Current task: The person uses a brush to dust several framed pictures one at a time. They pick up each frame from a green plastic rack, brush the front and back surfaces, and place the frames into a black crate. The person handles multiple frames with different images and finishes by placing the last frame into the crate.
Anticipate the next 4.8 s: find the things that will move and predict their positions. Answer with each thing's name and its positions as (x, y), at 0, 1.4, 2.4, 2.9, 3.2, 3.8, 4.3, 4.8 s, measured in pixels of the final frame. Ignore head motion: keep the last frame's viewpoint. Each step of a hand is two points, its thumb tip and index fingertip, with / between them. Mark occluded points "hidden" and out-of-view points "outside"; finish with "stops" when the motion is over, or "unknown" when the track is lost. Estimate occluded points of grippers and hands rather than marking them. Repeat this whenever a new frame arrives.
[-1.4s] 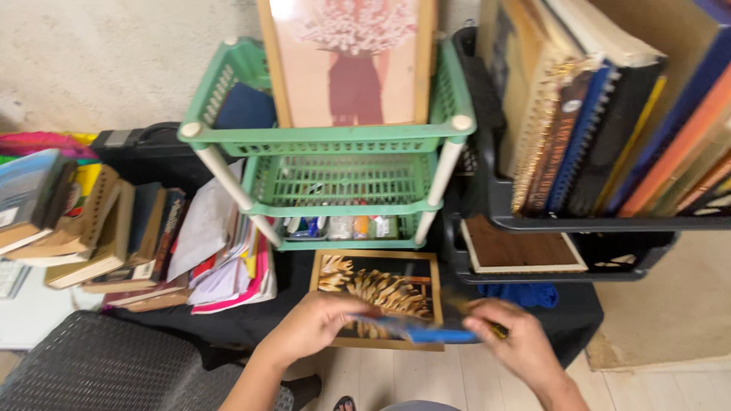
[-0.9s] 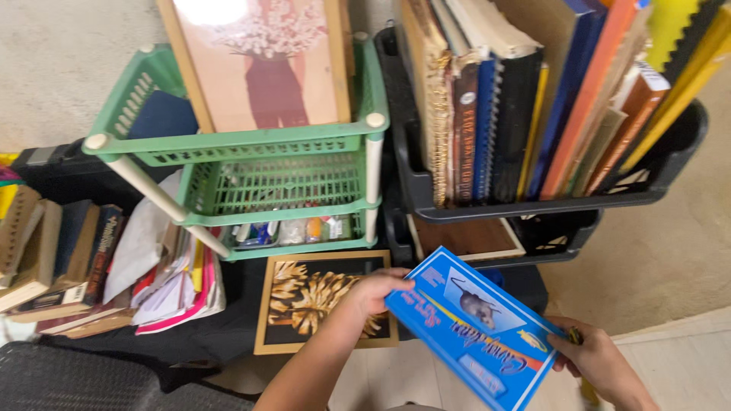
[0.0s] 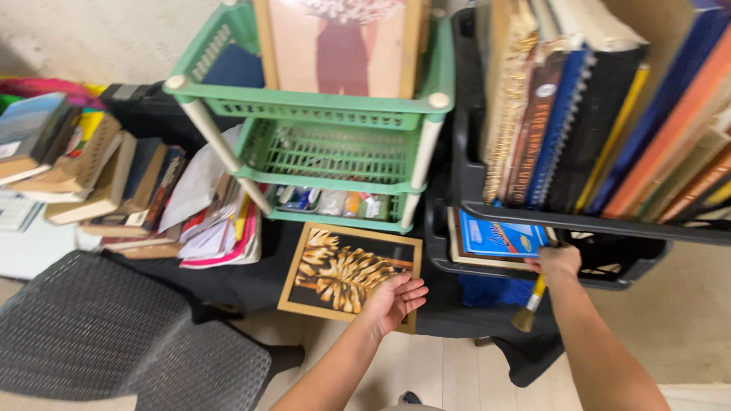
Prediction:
blue carbon paper packet: (503, 235) (482, 222) stops
yellow-handled paintbrush: (537, 291) (365, 255) (378, 266) (341, 243) (305, 216) (319, 327) (371, 313) (349, 304)
framed golden leaf picture: (352, 275) (325, 248) (318, 248) (314, 246) (313, 248) (317, 249) (315, 252) (313, 254)
left hand: (407, 274)/(414, 275) (287, 275)/(299, 260) (283, 268)/(293, 255) (283, 267)/(292, 256) (285, 266)/(293, 256) stops
right hand: (539, 246)/(537, 246) (382, 271)/(380, 263) (376, 273)/(381, 270) (344, 251)/(348, 246) (306, 236)/(311, 223) (328, 348)/(326, 333) (368, 325)/(373, 319) (345, 312)/(351, 303)

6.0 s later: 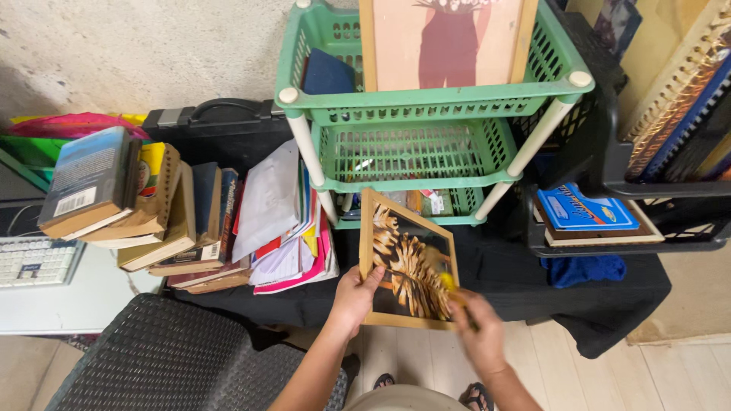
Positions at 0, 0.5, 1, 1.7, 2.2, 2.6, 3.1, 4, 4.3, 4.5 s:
yellow-handled paintbrush: (449, 283) (448, 266) (463, 274) (549, 318) (536, 322) (495, 317) (478, 309) (390, 232) (445, 243) (477, 249)
framed golden leaf picture: (409, 263) (412, 264) (415, 264) (470, 276) (475, 327) (445, 277) (420, 274) (408, 279) stops
left hand: (381, 268)/(385, 269) (382, 269)/(386, 270) (385, 280)/(388, 274) (405, 294)/(423, 277) (435, 275)/(440, 277) (398, 242)/(418, 236) (366, 256)/(398, 248) (369, 262)/(384, 258) (377, 282)/(376, 255) (375, 281)/(375, 259)
right hand: (452, 307)/(453, 294) (447, 286)/(452, 274) (466, 293)/(470, 282) (557, 331)/(559, 320) (539, 339)/(545, 328) (500, 334)/(499, 322) (513, 334)/(494, 302) (405, 232)/(396, 230) (459, 240)/(453, 239) (484, 247)/(480, 247)

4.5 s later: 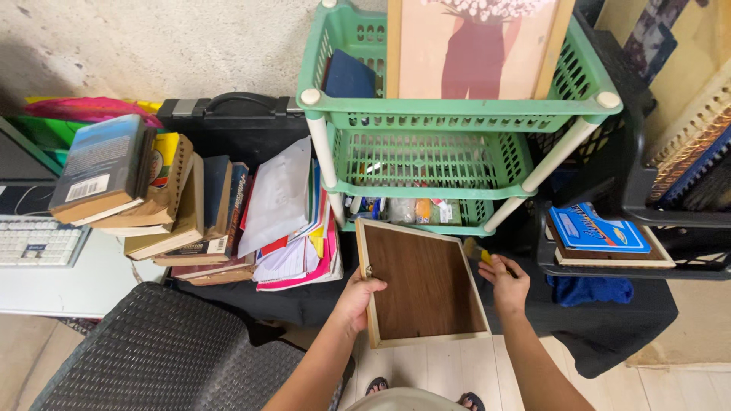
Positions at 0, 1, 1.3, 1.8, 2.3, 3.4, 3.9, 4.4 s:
yellow-handled paintbrush: (487, 258) (454, 341) (495, 330) (472, 304) (464, 293) (414, 262) (476, 270) (476, 326)
left hand: (383, 284)/(384, 261) (388, 281)/(387, 262) (388, 279)/(386, 260) (381, 272)/(382, 260) (374, 266)/(381, 261) (384, 294)/(383, 265) stops
right hand: (495, 257)/(490, 256) (485, 344)/(471, 340) (506, 339)/(496, 333) (478, 319)/(475, 310) (464, 306)/(462, 295) (417, 287)/(419, 276) (477, 281)/(479, 272) (486, 341)/(481, 339)

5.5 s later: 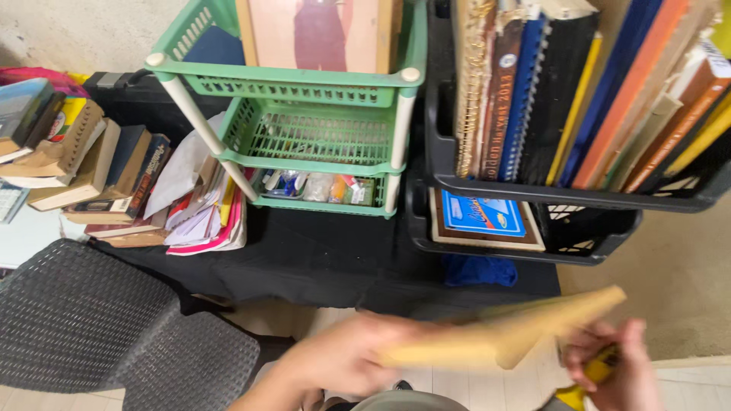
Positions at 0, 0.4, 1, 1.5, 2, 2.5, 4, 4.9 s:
yellow-handled paintbrush: (585, 385) (570, 350) (556, 316) (566, 333) hidden hidden hidden hidden
framed golden leaf picture: (497, 331) (533, 319) (484, 275) (488, 236) (480, 220) stops
left hand: (396, 370)/(434, 337) (509, 399)/(558, 400) (483, 332)/(511, 325) (480, 292)/(492, 264) (435, 244)/(439, 236) (438, 243)/(440, 236) (473, 245)/(474, 230) (480, 250)/(478, 224)
right hand: (624, 305)/(566, 297) (621, 303)/(594, 298) (526, 251)/(524, 253) (543, 273)/(547, 268) (529, 237)/(537, 239) (530, 235)/(534, 231) (527, 229)/(538, 231) (524, 229)/(537, 233)

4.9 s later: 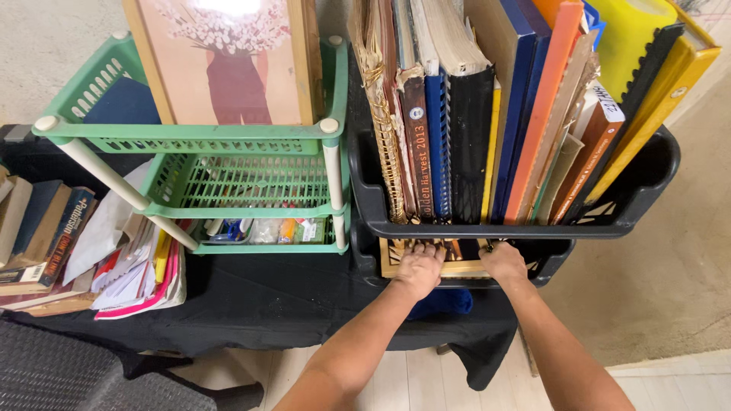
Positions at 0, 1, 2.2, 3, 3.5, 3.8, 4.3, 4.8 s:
yellow-handled paintbrush: hidden hidden (344, 119) (320, 35) (344, 307) (338, 306) (336, 294) (175, 252)
framed golden leaf picture: (439, 251) (425, 244) stops
framed picture of woman with white blossoms: (226, 43) (226, 43) (240, 17) outside (253, 239) (257, 264) (265, 272) (257, 268)
left hand: (438, 278)/(434, 251) (383, 298)/(389, 278) (183, 71)/(186, 53) (87, 32)/(64, 1) (172, 253)/(177, 229) (203, 265)/(206, 256) (221, 270)/(223, 254) (222, 256)/(223, 236)
right hand: (481, 251)/(494, 253) (421, 307)/(413, 283) (323, 42)/(322, 53) outside (316, 270)/(330, 256) (303, 267)/(313, 257) (338, 262)/(358, 233) (193, 249)/(197, 239)

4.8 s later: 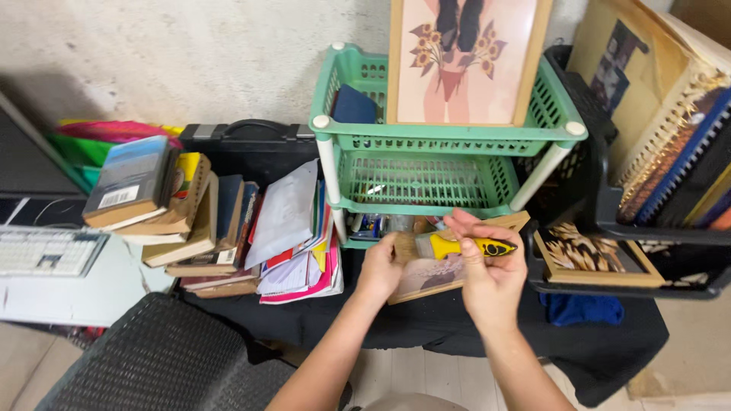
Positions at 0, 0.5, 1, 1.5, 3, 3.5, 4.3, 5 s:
yellow-handled paintbrush: (448, 245) (523, 241) (586, 250) (576, 265) (511, 274) (466, 288) (456, 293) (440, 311)
framed picture of woman with white blossoms: (448, 267) (454, 266) (453, 268) (438, 259) (399, 256) (403, 254) (400, 256) (407, 260)
left hand: (409, 254)/(410, 236) (413, 262)/(408, 250) (477, 262)/(474, 244) (431, 251)/(422, 242) (354, 247)/(348, 239) (364, 242)/(355, 232) (362, 244)/(354, 233) (400, 244)/(390, 234)
right hand: (465, 243)/(478, 234) (544, 246)/(567, 239) (605, 249)/(620, 251) (612, 260)/(617, 261) (526, 275)/(528, 278) (479, 294)/(482, 291) (470, 291)/(471, 289) (457, 308)/(456, 307)

